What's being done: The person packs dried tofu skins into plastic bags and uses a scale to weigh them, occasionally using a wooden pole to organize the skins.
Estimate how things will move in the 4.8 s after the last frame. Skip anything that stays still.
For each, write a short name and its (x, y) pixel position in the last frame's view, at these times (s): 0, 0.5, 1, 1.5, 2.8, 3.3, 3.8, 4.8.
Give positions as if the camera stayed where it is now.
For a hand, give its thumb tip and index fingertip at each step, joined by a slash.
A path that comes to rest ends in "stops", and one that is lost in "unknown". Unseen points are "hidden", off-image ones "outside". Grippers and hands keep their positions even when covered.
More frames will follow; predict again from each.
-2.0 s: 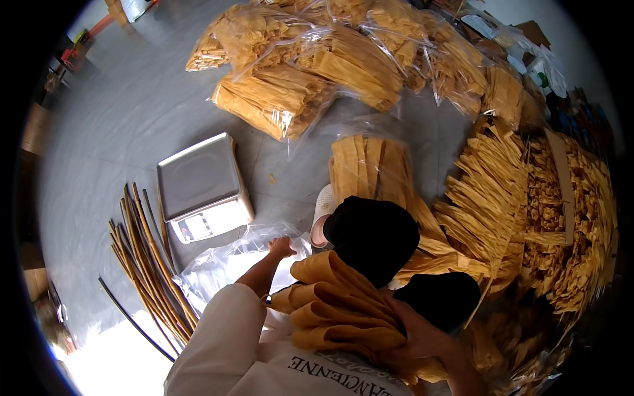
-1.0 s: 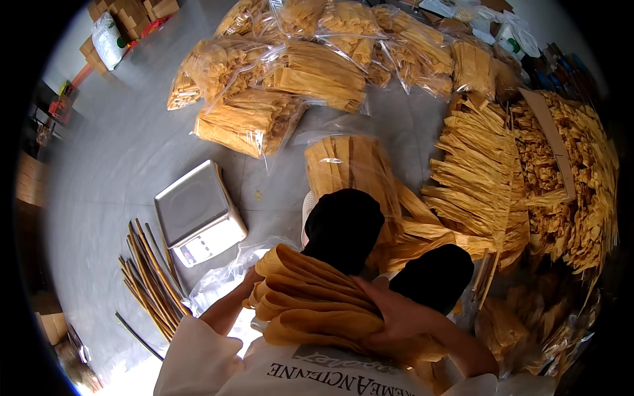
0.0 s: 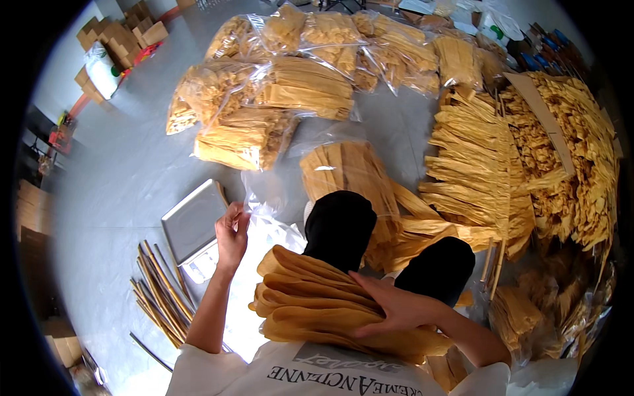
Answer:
clear plastic zip bag: (263, 223) (239, 187) (248, 106) (298, 138) (335, 184) (285, 200) (275, 198) (240, 206)
left hand: (248, 213)/(247, 214) (189, 152)/(196, 148) (188, 53)/(200, 50) (159, 43)/(179, 36) (299, 213)/(317, 199) (278, 184)/(283, 170) (322, 218)/(319, 203) (295, 187)/(298, 184)
right hand: (359, 338)/(356, 272) (369, 309)/(363, 259) (333, 262)/(322, 216) (324, 217)/(329, 185) (346, 204)/(333, 210) (373, 207)/(376, 204) (346, 207)/(347, 199) (333, 203)/(337, 203)

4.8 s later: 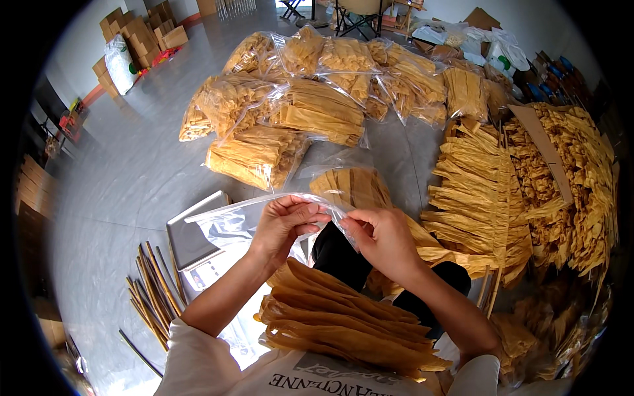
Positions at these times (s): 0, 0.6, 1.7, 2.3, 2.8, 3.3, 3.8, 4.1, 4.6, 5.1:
clear plastic zip bag: (260, 218) (255, 225) (290, 210) (290, 228) (272, 210) (271, 207) (264, 249) (262, 273) (260, 297) (266, 286)
left hand: (313, 206)/(315, 203) (303, 205)/(311, 207) (285, 220)/(281, 223) (286, 236)/(290, 238) (203, 204)/(207, 203) (224, 203)/(223, 197) (240, 248)/(239, 252) (248, 307)/(246, 309) (278, 350)/(277, 347) (278, 337)/(273, 330)
right hand: (347, 224)/(350, 224) (347, 222)/(351, 219) (357, 216)/(362, 210) (346, 217)/(344, 221) (354, 210)/(348, 215) (342, 217)/(340, 233) (345, 349)/(344, 274) (363, 354)/(363, 287) (367, 346)/(365, 288) (372, 344)/(368, 289)

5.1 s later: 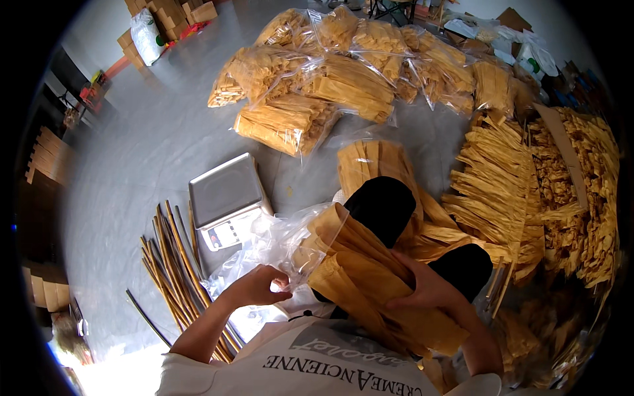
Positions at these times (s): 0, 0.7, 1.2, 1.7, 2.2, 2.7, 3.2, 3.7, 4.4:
bundle of dried tofu skins: (369, 282) (373, 280) (372, 278) (373, 279) (348, 279) (358, 247) (350, 280) stops
clear plastic zip bag: (287, 243) (292, 233) (283, 244) (290, 242) (305, 255) (326, 232) (322, 266) (322, 266) (294, 254)
left hand: (293, 296)/(288, 289) (287, 271)/(284, 265) (316, 293)/(315, 291) (328, 303)/(329, 302) (369, 303)/(365, 303) (379, 317)/(395, 310) (366, 341)/(372, 339) (368, 344)/(373, 341) (339, 325)/(341, 322)
right hand: (389, 307)/(390, 253) (398, 304)/(395, 251) (395, 301)/(398, 248) (387, 302)/(394, 250) (371, 310)/(365, 260) (376, 267)/(395, 207) (378, 261)/(369, 243) (373, 256)/(367, 244) (400, 272)/(400, 275)

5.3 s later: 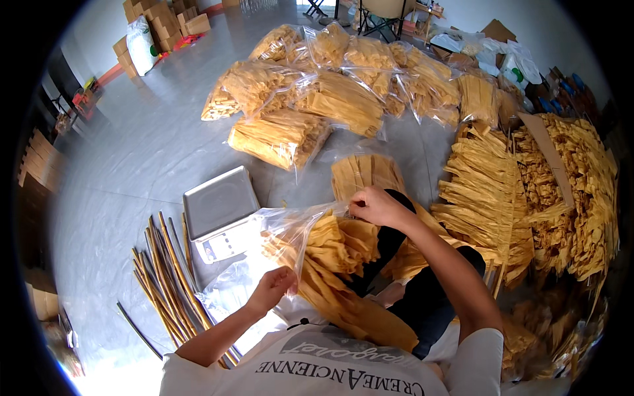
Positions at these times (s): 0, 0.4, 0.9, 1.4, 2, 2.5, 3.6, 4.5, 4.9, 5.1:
bundle of dried tofu skins: (332, 257) (323, 246) (319, 240) (307, 217) (300, 219) (300, 214) (192, 189) (218, 197) stops
clear plastic zip bag: (292, 238) (304, 235) (306, 229) (296, 219) (293, 221) (299, 215) (194, 185) (226, 197) stops
left hand: (292, 274)/(295, 281) (282, 259)/(284, 273) (282, 241)/(283, 256) (262, 198)/(266, 220) (254, 175)/(259, 196) (280, 173)/(279, 195) (183, 134)/(183, 143) (322, 237)/(312, 223) (351, 215)/(346, 205) (369, 214)/(357, 184)
right hand: (351, 209)/(356, 211) (368, 216)/(373, 220) (398, 330)/(397, 305) (392, 240)/(385, 226) (396, 216)/(423, 167) (407, 197)/(415, 159) (397, 221)/(398, 197) (402, 218)/(401, 195) (403, 217)/(404, 196) (417, 216)/(420, 195)

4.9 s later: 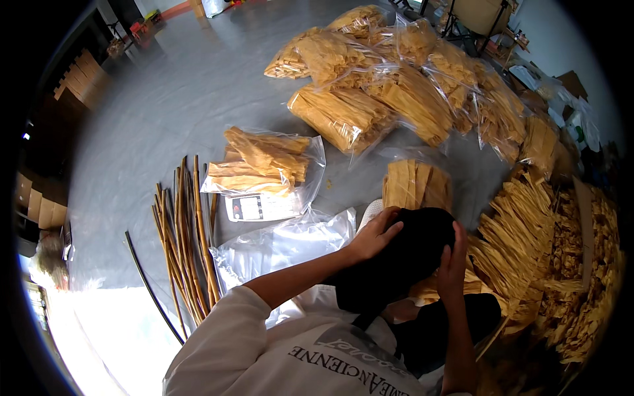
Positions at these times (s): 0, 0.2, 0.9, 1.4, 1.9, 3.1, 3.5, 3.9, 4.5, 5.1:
folded dried tofu skin strips: hidden hidden (444, 289) (441, 286) (483, 284) (504, 223) (509, 197) (508, 188) (498, 208) (501, 241)
wide dried tofu skin strip: hidden hidden hidden hidden hidden (467, 269) (467, 269) (449, 270) (480, 297) (534, 282)
narrow dried tofu skin strip: hidden hidden (461, 244) (461, 244) (461, 244) (461, 244) (461, 244) (449, 245) (476, 255) (489, 248)
left hand: (399, 225)/(396, 211) (421, 234)/(419, 199) (422, 219)/(434, 205) (419, 210)/(425, 205) (425, 213)/(430, 209) (501, 205)/(497, 199) (500, 184)/(496, 178) (497, 185)/(494, 178) (497, 203)/(496, 195) (497, 236)/(498, 234)
right hand: (449, 245)/(457, 225) (460, 248)/(469, 228) (488, 291)/(492, 287) (442, 288)/(442, 290) (483, 285)/(484, 281) (462, 273)/(474, 264) (463, 275)/(473, 270) (439, 287)/(446, 284) (475, 293)/(470, 292) (521, 299)/(521, 292)

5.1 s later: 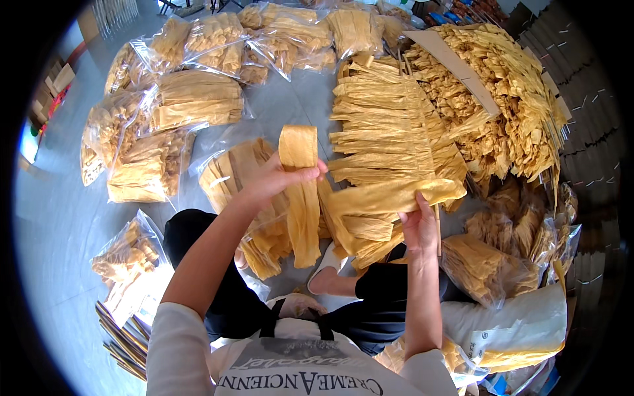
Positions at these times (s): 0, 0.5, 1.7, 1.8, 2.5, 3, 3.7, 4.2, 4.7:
folded dried tofu skin strips: (301, 193) (307, 182) (299, 202) (307, 210) (326, 228) (341, 257) (311, 248) (309, 230) (297, 220)
wide dried tofu skin strip: (396, 196) (346, 157) (313, 208) (314, 215) (335, 227) (348, 261) (316, 250) (315, 230) (308, 218)
left hand: (318, 172)/(322, 166) (304, 159)/(315, 140) (304, 142)/(302, 137) (309, 150)/(309, 146) (309, 166)/(301, 158) (283, 219)/(280, 213) (286, 207)/(288, 202) (286, 214)/(288, 209) (282, 215)/(286, 207)
right hand: (421, 193)/(415, 186) (371, 174)/(365, 168) (328, 223)/(334, 202) (332, 223)/(339, 202) (324, 248)/(332, 227) (344, 272)/(343, 256) (309, 252)/(309, 230) (312, 235)/(333, 221) (305, 223)/(310, 221)

